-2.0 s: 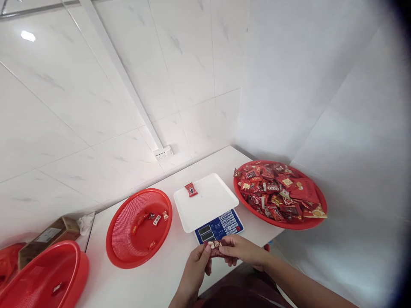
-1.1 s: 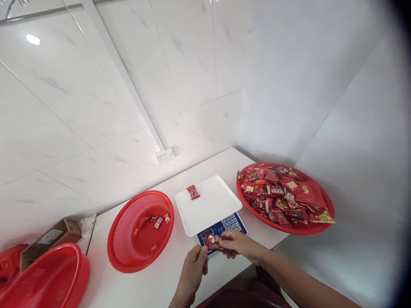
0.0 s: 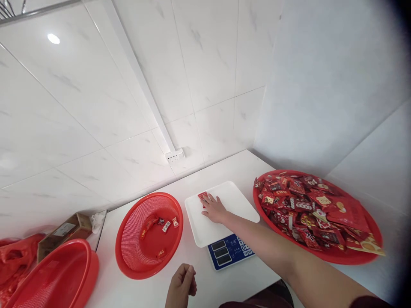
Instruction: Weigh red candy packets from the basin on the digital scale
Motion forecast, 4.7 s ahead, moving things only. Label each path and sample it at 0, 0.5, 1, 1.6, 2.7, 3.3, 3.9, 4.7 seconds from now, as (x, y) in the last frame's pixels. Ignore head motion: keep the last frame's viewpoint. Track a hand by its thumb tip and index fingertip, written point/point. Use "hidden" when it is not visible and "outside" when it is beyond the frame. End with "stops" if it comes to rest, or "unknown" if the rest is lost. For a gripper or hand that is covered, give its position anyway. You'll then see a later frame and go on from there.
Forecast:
red candy packet with black emblem: (204, 198) (211, 212) stops
red candy packet with white edges: hidden hidden hidden (297, 222) (242, 273) (237, 271) (206, 263) (209, 263)
red candy packet with black emblem: hidden hidden hidden hidden hidden hidden (308, 233) (296, 240)
red plastic mesh basket: (150, 235) (149, 235) (141, 244) (143, 249) stops
left hand: (192, 264)/(193, 278) (168, 253)/(172, 253) (152, 277)/(151, 278) (208, 262)/(208, 262) (239, 266)/(242, 269) (234, 265)/(237, 264) (205, 260)/(205, 257) (207, 260)/(196, 244)
right hand: (202, 212)/(200, 201) (234, 224)/(226, 214) (233, 220)/(225, 212) (290, 221)/(290, 216) (240, 264)/(249, 271) (234, 264)/(244, 272) (307, 231)/(305, 226) (292, 233)/(285, 222)

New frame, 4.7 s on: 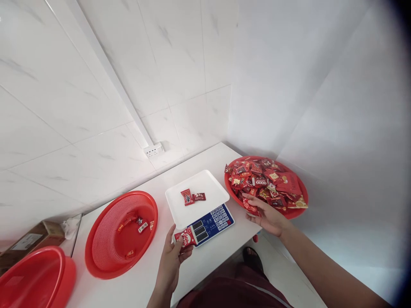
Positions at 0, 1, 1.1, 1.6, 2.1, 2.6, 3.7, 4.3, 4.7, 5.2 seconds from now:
red candy packet with white edges: (185, 238) (170, 239) (170, 239) (173, 238) (172, 239) (174, 238) (176, 236) (207, 252) (206, 248) (195, 243)
red candy packet with black emblem: (250, 206) (233, 212) (234, 212) (239, 211) (236, 210) (235, 209) (205, 207) (197, 205) stops
left hand: (183, 234)/(174, 225) (170, 237)/(170, 235) (169, 237)/(170, 235) (173, 237)/(171, 235) (172, 236)/(170, 237) (173, 235)/(172, 231) (177, 234)/(174, 226) (208, 250)/(207, 250) (204, 242)/(203, 251) (191, 238)/(192, 239)
right hand: (248, 201)/(244, 194) (233, 206)/(232, 207) (233, 207)/(233, 207) (235, 206)/(236, 204) (234, 204)/(235, 203) (234, 203)/(235, 203) (205, 209)/(204, 201) (209, 247)/(212, 251) (207, 243)/(212, 247) (197, 211)/(195, 200)

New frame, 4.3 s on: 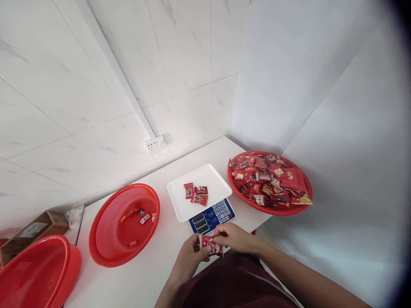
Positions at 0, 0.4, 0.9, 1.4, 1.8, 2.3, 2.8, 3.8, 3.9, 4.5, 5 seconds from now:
red candy packet with white edges: (211, 246) (210, 241) (198, 236) (198, 236) (201, 235) (197, 234) (193, 235) (197, 235) (196, 235) (199, 245) (204, 260)
red candy packet with black emblem: (200, 198) (200, 198) (199, 197) (218, 189) (259, 171) hidden hidden hidden hidden hidden hidden
small orange-red candy packet: hidden hidden hidden hidden hidden (255, 176) (202, 197) stops
dark red packet with white lettering: (265, 178) (265, 178) (265, 178) (265, 178) (265, 178) (265, 178) (265, 178) (265, 177) (265, 177) (227, 214) (209, 243)
left hand: (212, 244)/(210, 243) (208, 236)/(206, 244) (195, 231)/(195, 232) (196, 232)/(195, 231) (198, 229)/(197, 229) (194, 228)/(194, 229) (188, 229)/(189, 230) (193, 229)/(194, 229) (193, 229)/(194, 228) (197, 235)/(198, 231) (207, 241)/(207, 252)
right hand: (212, 240)/(215, 244) (210, 237)/(215, 241) (199, 204)/(198, 194) (222, 193)/(219, 190) (258, 172)/(258, 173) (255, 176)/(252, 180) (220, 190)/(217, 193) (266, 182)/(263, 178) (269, 181)/(264, 174) (225, 219)/(223, 213) (217, 245)/(200, 233)

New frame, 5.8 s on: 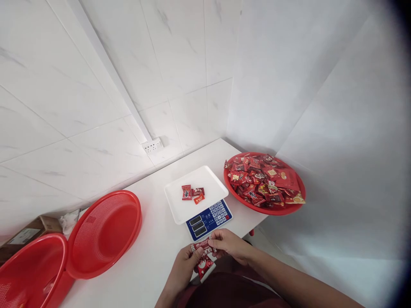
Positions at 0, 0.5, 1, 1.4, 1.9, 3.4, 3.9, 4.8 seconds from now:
red candy packet with white edges: (205, 267) (193, 253) (195, 252) (203, 255) (204, 252) (202, 253) (201, 252) (199, 241)
dark red packet with white lettering: (204, 249) (202, 221) (181, 205) stops
left hand: (204, 245)/(208, 254) (191, 243)/(193, 245) (195, 246)/(190, 234) (200, 245)/(201, 253) (196, 241)/(199, 258) (196, 244)/(198, 254) (194, 243)/(195, 252) (186, 236)/(192, 241)
right hand: (206, 241)/(211, 245) (205, 217)/(208, 219) (200, 247)/(201, 253) (205, 262)/(211, 262) (204, 253)/(207, 256) (203, 252)/(205, 257) (203, 252)/(208, 258) (203, 241)/(209, 247)

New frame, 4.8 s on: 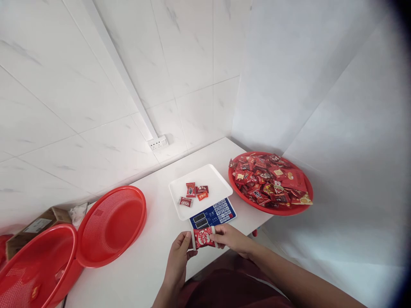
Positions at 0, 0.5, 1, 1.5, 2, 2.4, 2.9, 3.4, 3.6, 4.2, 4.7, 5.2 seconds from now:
red candy packet with white edges: (204, 237) (204, 230) (204, 218) (197, 201) stops
left hand: (190, 231)/(196, 236) (196, 234)/(197, 237) (190, 237)/(189, 237) (188, 239)/(188, 240) (191, 237)/(192, 239) (192, 237)/(192, 239) (192, 238)/(192, 239) (196, 237)/(195, 238) (194, 239)/(193, 240) (173, 229)/(173, 229) (177, 228)/(178, 228) (191, 217)/(189, 217)
right hand: (207, 236)/(213, 243) (209, 229)/(214, 235) (208, 219)/(214, 222) (218, 222)/(220, 224) (226, 233)/(228, 237) (228, 228)/(230, 231) (268, 199)/(265, 194) (256, 196)/(258, 190) (258, 198)/(261, 191) (264, 201)/(262, 193) (264, 200)/(262, 193) (265, 201)/(258, 195)

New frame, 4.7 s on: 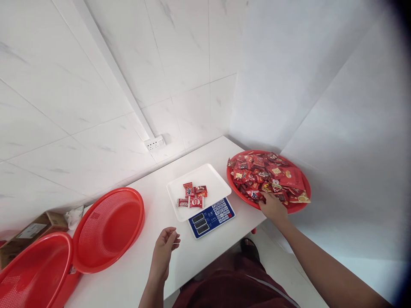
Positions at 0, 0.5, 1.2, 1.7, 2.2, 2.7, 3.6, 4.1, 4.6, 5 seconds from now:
small red candy: hidden hidden (257, 184) (210, 193) (205, 192) (258, 174) hidden hidden hidden hidden
red packet with cream label: (276, 171) (276, 171) (276, 171) (276, 171) (276, 171) (276, 171) (276, 171) (276, 171) (274, 173) (209, 195)
left hand: (176, 231)/(176, 231) (189, 219)/(188, 219) (188, 229)/(187, 228) (187, 234)/(186, 232) (184, 235)/(184, 234) (189, 232)/(188, 232) (193, 229)/(191, 230) (190, 231)/(188, 232) (191, 232)/(189, 233) (190, 237)/(190, 236)
right hand: (262, 199)/(260, 192) (264, 200)/(256, 194) (256, 186)/(255, 185) (209, 198)/(206, 195) (203, 195)/(198, 191) (258, 175)/(255, 168) (261, 170)/(257, 171) (253, 182)/(250, 184) (273, 172)/(274, 171) (208, 198)/(207, 194)

